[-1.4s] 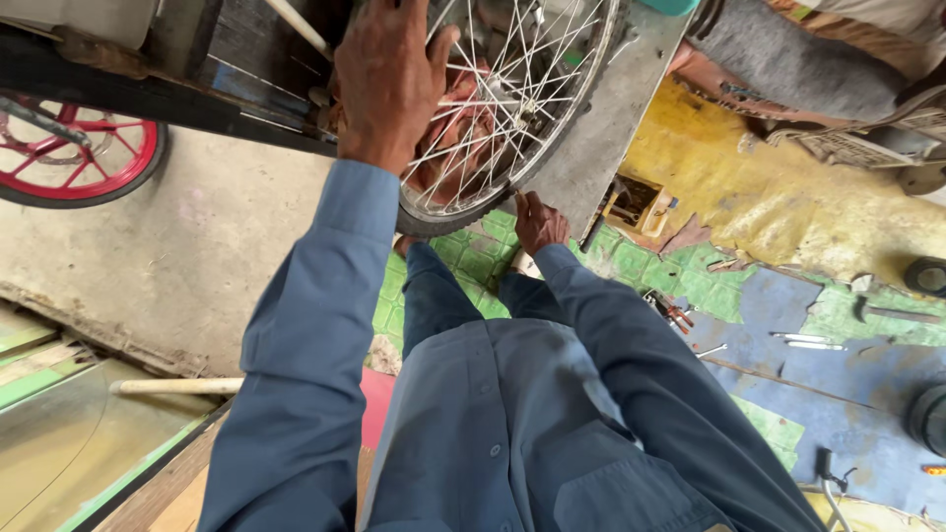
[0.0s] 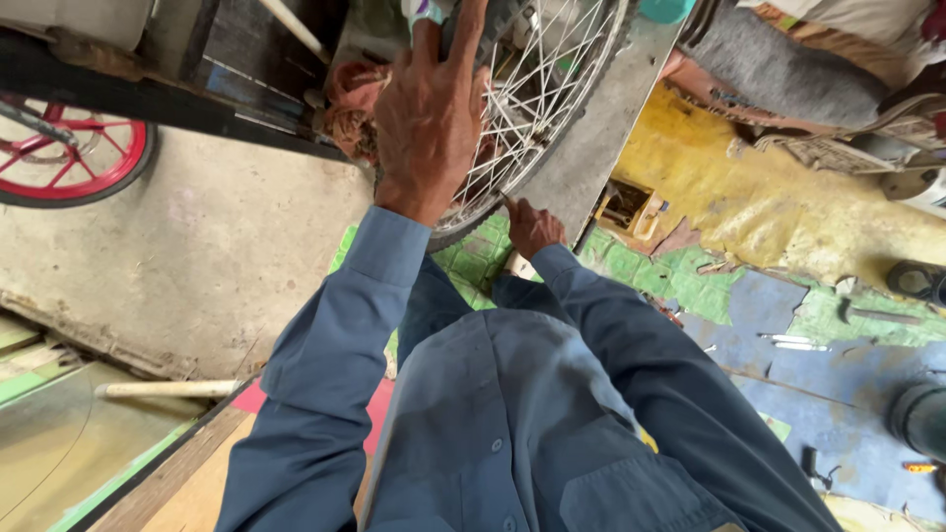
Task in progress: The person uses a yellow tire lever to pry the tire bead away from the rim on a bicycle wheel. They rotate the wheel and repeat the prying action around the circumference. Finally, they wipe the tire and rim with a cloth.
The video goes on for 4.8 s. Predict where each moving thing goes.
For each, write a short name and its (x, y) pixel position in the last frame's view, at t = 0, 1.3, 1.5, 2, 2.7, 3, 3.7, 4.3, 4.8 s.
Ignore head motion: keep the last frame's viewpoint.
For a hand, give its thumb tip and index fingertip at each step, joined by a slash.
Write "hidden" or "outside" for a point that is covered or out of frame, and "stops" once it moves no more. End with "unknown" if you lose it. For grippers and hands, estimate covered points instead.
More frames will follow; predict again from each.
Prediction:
yellow-handled tire lever: (507, 204) (496, 225) (493, 227) (499, 227) (495, 229) (496, 230) (477, 242) (471, 251) (480, 250)
left hand: (483, 62)/outside (476, 56)/(457, 26) (475, 60)/(454, 32) (480, 70)/(465, 25) (477, 69)/(461, 16) (476, 66)/(455, 29) (475, 70)/(455, 40) (481, 74)/(462, 37) (485, 77)/(470, 34)
right hand: (503, 205)/(514, 211) (495, 217)/(496, 225) (492, 220)/(495, 228) (496, 223)/(501, 236) (496, 227)/(502, 233) (505, 230)/(501, 224) (478, 251)/(482, 253) (478, 256)/(477, 279) (481, 257)/(487, 258)

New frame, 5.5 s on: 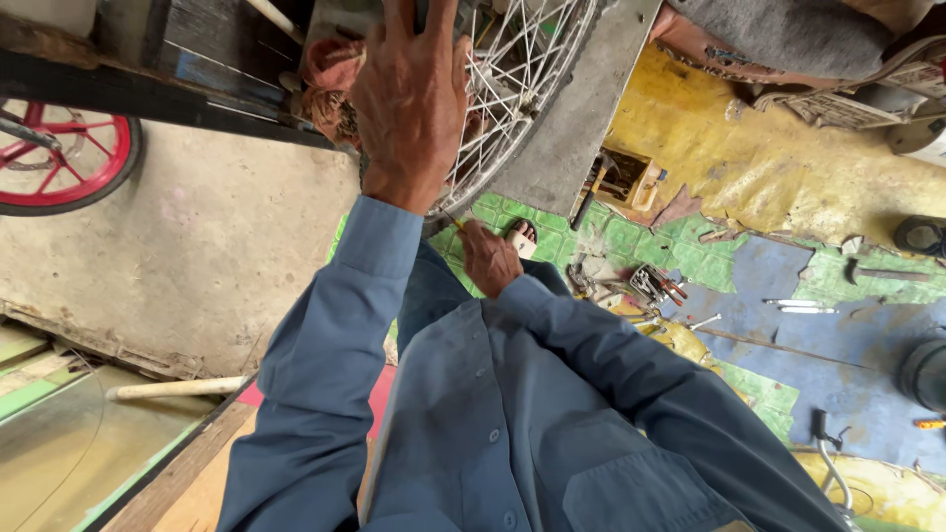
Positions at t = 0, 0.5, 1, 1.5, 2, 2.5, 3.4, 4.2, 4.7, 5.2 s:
yellow-handled tire lever: (460, 226) (462, 225) (460, 224) (454, 229) (459, 227) (464, 223) (481, 214) (477, 217) stops
left hand: (465, 37)/outside (464, 31)/outside (463, 28)/outside (456, 7)/outside (456, 13)/(432, 17) (435, 16)/(413, 1) (432, 18)/(409, 9) (468, 40)/outside (474, 55)/outside (477, 54)/outside
right hand: (460, 238)/(466, 234) (464, 240)/(468, 235) (463, 235)/(468, 232) (452, 244)/(456, 230) (459, 256)/(457, 232) (470, 241)/(471, 228) (483, 230)/(480, 212) (490, 236)/(477, 208) stops

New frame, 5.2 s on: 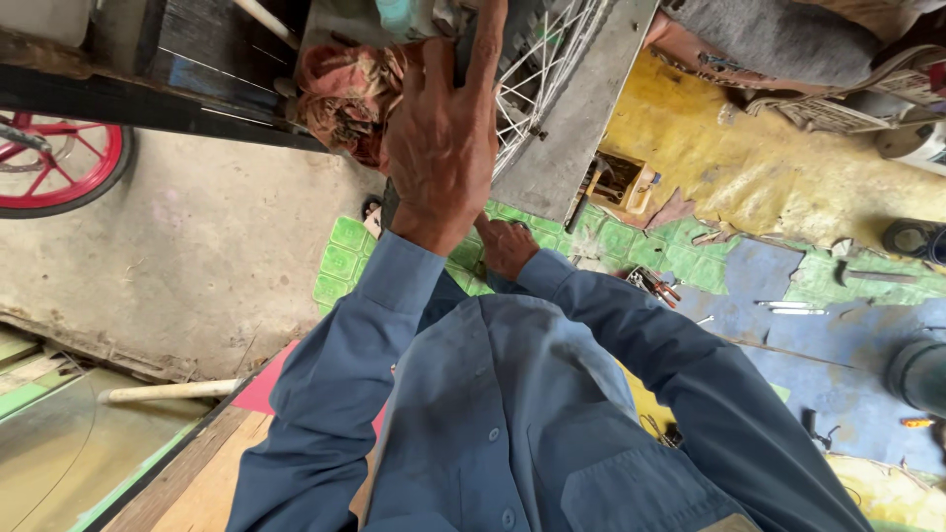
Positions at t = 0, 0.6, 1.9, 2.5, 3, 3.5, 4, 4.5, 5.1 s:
spoked bicycle wheel with black tire: (503, 100) (507, 103) (501, 94) (502, 97) (494, 88) (489, 88) (501, 92) (516, 91) (517, 85)
yellow-handled tire lever: (473, 224) (469, 225) (485, 215) (502, 200) (485, 210) (502, 202) (506, 188) (506, 187) (498, 183)
left hand: (483, 77)/outside (487, 75)/(486, 2) (455, 34)/outside (458, 32)/outside (436, 8)/outside (415, 9)/outside (455, 26)/outside (489, 52)/outside (489, 48)/outside
right hand: (487, 245)/(473, 217) (484, 245)/(477, 224) (503, 231)/(491, 197) (506, 206)/(502, 175) (494, 215)/(493, 191) (500, 210)/(502, 197) (513, 210)/(507, 177) (502, 180)/(505, 183) (490, 175)/(493, 182)

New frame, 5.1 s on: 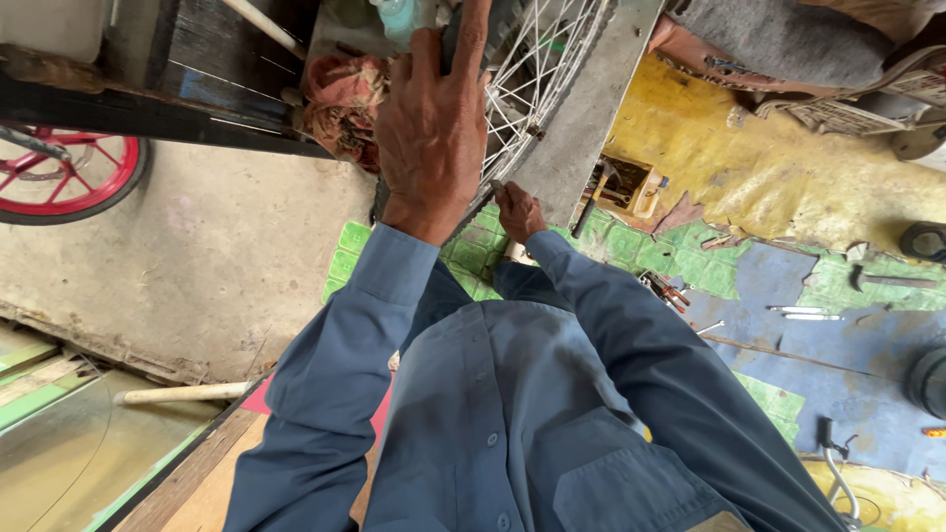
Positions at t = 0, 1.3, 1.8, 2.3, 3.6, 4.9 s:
spoked bicycle wheel with black tire: (503, 103) (500, 105) (499, 105) (494, 100) (475, 90) (485, 84)
yellow-handled tire lever: (498, 191) (484, 212) (489, 208) (542, 157) (571, 111) (561, 120)
left hand: (478, 69)/outside (477, 66)/outside (473, 66)/outside (456, 49)/outside (409, 45)/outside (431, 29)/outside
right hand: (491, 183)/(493, 190) (479, 206)/(485, 217) (486, 204)/(492, 210) (543, 148)/(542, 164) (563, 115)/(566, 110) (553, 121)/(555, 120)

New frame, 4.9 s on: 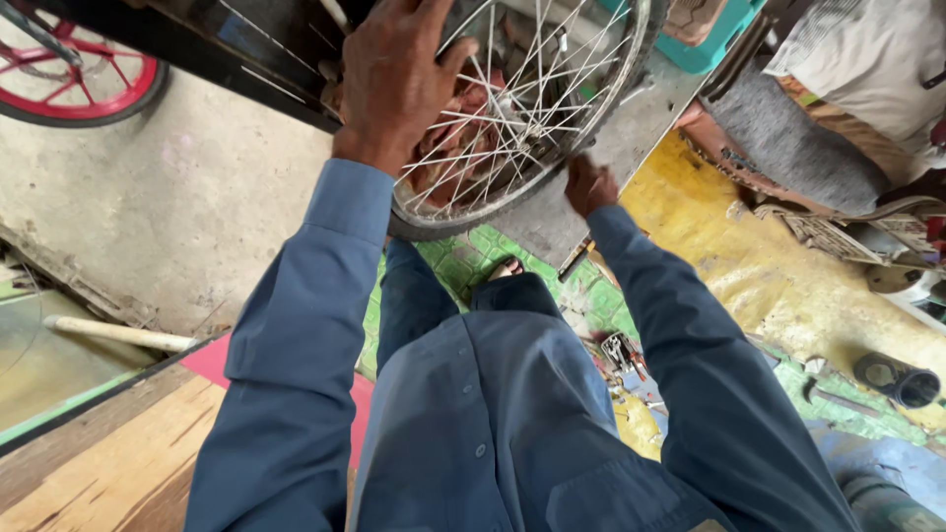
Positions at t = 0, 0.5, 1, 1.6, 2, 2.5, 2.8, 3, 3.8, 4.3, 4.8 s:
spoked bicycle wheel with black tire: (510, 109) (530, 106) (532, 105) (530, 102) (530, 102) (531, 101) (530, 101) (528, 100) (519, 103) stops
yellow-handled tire lever: (573, 163) (564, 165) (574, 159) (568, 163) (561, 167) (553, 168) (563, 170) (559, 172) (563, 170) (566, 172) (557, 174)
left hand: (474, 48)/outside (513, 60)/outside (512, 64)/outside (509, 54)/outside (512, 53)/outside (517, 57)/outside (515, 55)/outside (517, 50)/outside (500, 37)/outside (487, 26)/outside (500, 39)/outside
right hand: (565, 161)/(568, 161) (564, 154)/(570, 156) (573, 151)/(579, 154) (568, 152)/(571, 149) (556, 156)/(562, 161) (543, 161)/(548, 169) (551, 168)/(555, 177) (555, 164)/(559, 173) (555, 167)/(563, 175) (554, 182)/(557, 182) (551, 169)/(557, 174)

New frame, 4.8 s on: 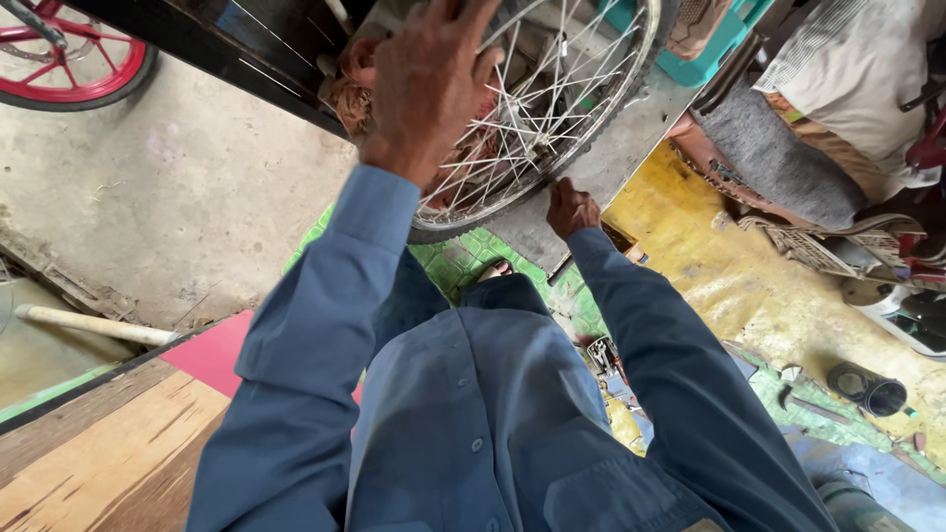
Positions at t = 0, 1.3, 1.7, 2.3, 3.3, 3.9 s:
spoked bicycle wheel with black tire: (517, 112) (594, 121) (616, 110) (587, 129) (606, 97) (551, 135)
yellow-handled tire lever: (554, 183) (519, 216) (539, 204) (569, 186) (600, 150) (588, 164)
left hand: (501, 49)/outside (582, 131)/(575, 27) (646, 172)/(673, 94) (601, 531)/(714, 477) (512, 188)/(509, 124) (559, 121)/(571, 32)
right hand: (548, 178)/(554, 183) (499, 208)/(511, 187) (532, 196)/(534, 194) (545, 180)/(550, 199) (582, 127)/(569, 155) (634, 120)/(607, 126)

